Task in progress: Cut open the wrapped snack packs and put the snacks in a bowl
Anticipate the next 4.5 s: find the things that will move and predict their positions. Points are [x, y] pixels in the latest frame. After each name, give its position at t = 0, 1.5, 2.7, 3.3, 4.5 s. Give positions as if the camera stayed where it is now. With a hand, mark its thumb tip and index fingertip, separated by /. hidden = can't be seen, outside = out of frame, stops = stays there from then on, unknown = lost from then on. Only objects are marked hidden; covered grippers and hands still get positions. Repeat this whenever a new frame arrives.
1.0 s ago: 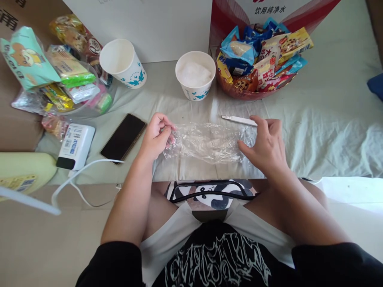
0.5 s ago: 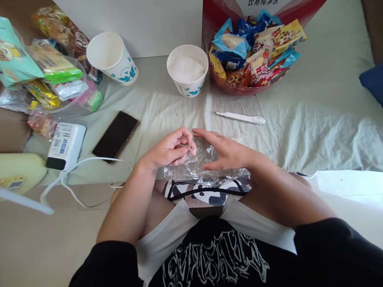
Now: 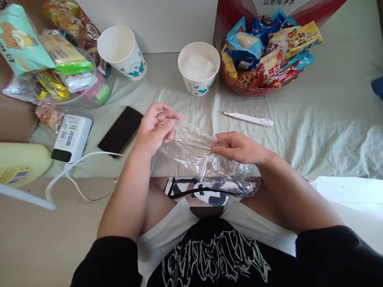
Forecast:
clear plastic wrap sheet: [200, 155] [221, 131] [211, 156] [210, 138] [212, 135]
left hand: [176, 120]/[169, 113] [204, 163]/[207, 149] [195, 143]/[193, 146] [203, 136]/[199, 129] [197, 142]/[195, 130]
right hand: [210, 149]/[214, 152] [235, 116]/[238, 124] [231, 150]/[231, 152] [218, 135]/[222, 138] [218, 135]/[227, 123]

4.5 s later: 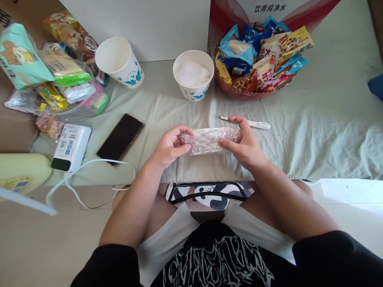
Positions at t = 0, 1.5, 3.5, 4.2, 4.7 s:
clear plastic wrap sheet: [208, 140] [210, 150] hidden hidden hidden
left hand: [194, 149]/[191, 136] [207, 147]/[214, 143] [172, 138]/[174, 143] [172, 135]/[173, 132] [193, 104]/[181, 81]
right hand: [215, 141]/[223, 128] [210, 150]/[216, 132] [184, 83]/[191, 84] [269, 116]/[280, 97] [264, 98]/[273, 95]

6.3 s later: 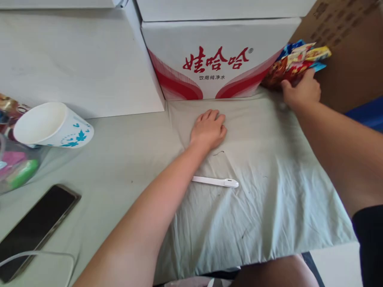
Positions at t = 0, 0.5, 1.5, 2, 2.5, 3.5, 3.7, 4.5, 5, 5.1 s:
red bowl of snack packets: [294, 65] [277, 74] stops
clear plastic bowl: [18, 163] [18, 163] outside outside [194, 141] [196, 138] stops
empty paper cup with teal leaves: [53, 126] [53, 126] [53, 126] [53, 126] [53, 126] [53, 126] [53, 126] [51, 136] [121, 138] [137, 142]
pink wrapped snack pack: [11, 161] [11, 161] outside outside outside outside [0, 236] outside stops
teal snack bag with cartoon bear: outside outside outside outside [19, 166] stops
left hand: [221, 127]/[223, 121] [198, 128]/[204, 121] unknown
right hand: [280, 84]/[300, 76] [265, 133]/[270, 116] outside outside [170, 157]/[184, 139] outside outside [44, 154]/[37, 134] [124, 154]/[131, 153] [131, 162]/[133, 150]

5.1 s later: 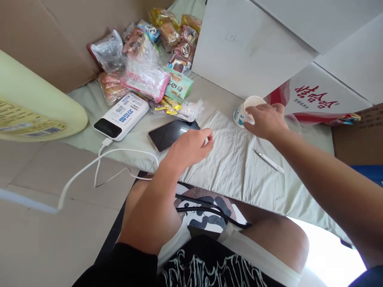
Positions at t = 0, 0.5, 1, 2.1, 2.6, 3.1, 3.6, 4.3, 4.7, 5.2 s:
white utility knife: [269, 161] [269, 161] [269, 161] [269, 161] [269, 161] [271, 155] [262, 153] [267, 154] [284, 158] [292, 157]
bundle of white snack packets: [191, 110] [190, 105] hidden [255, 151] [253, 144] [244, 137] [255, 143] [252, 150] [251, 153] [248, 154]
clear plastic wrap sheet: [191, 110] [190, 105] hidden [249, 154] [248, 146] [240, 137] [251, 143] [252, 154] [252, 160] [249, 157]
left hand: [211, 142]/[211, 148] [205, 140]/[205, 146] [218, 143]/[216, 146] [256, 150]/[243, 142] [249, 157]/[236, 129] [237, 146]/[234, 144] [243, 152]/[245, 155] unknown
right hand: [243, 120]/[243, 114] [183, 109]/[190, 97] unknown

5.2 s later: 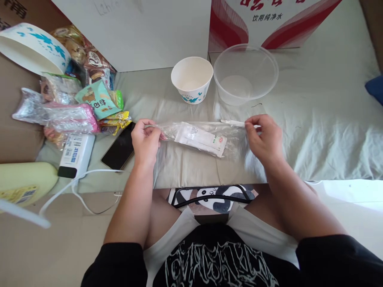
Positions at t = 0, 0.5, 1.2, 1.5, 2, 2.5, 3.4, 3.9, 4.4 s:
bundle of white snack packets: [200, 140] [201, 142] [199, 144] [200, 141] [234, 111] [243, 79] [234, 85] stops
clear plastic wrap sheet: [203, 142] [192, 140] [192, 156] [191, 153] [196, 144] [203, 152] [203, 153] [207, 149] [215, 150]
left hand: [160, 131]/[155, 125] [164, 122]/[164, 129] [172, 130]/[167, 135] [174, 128]/[166, 137] [167, 124]/[162, 131] [171, 125]/[168, 131] [167, 124]/[165, 128] [170, 127]/[167, 130] [171, 124]/[167, 124]
right hand: [247, 124]/[244, 126] [219, 145]/[216, 143] [210, 155]/[205, 142] [210, 151]/[206, 135] [242, 125]/[236, 115] [247, 90]/[245, 79] [241, 146]/[233, 125] [241, 125]/[242, 127] [266, 112]/[250, 111]

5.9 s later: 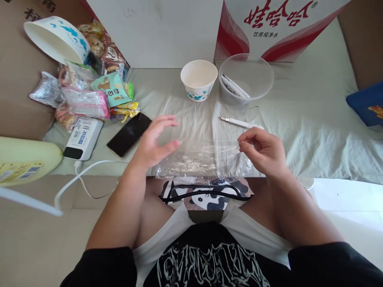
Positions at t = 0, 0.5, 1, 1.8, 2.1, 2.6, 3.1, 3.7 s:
clear plastic wrap sheet: [203, 159] [227, 162] [206, 151] [208, 141] [213, 138] [227, 137] [214, 145] [209, 147]
left hand: [181, 140]/[175, 133] [202, 168]/[202, 156] [181, 129]/[174, 134] [192, 137]/[206, 132] [197, 136]/[205, 124] [216, 167]/[213, 132] [205, 139]/[199, 133] [199, 127]/[197, 131]
right hand: [240, 142]/[237, 144] [245, 135]/[241, 136] [240, 142]/[238, 140] [213, 138]/[219, 143] [216, 133]/[219, 138] [216, 136]/[215, 138] [218, 139]/[217, 142] [217, 145]/[218, 152]

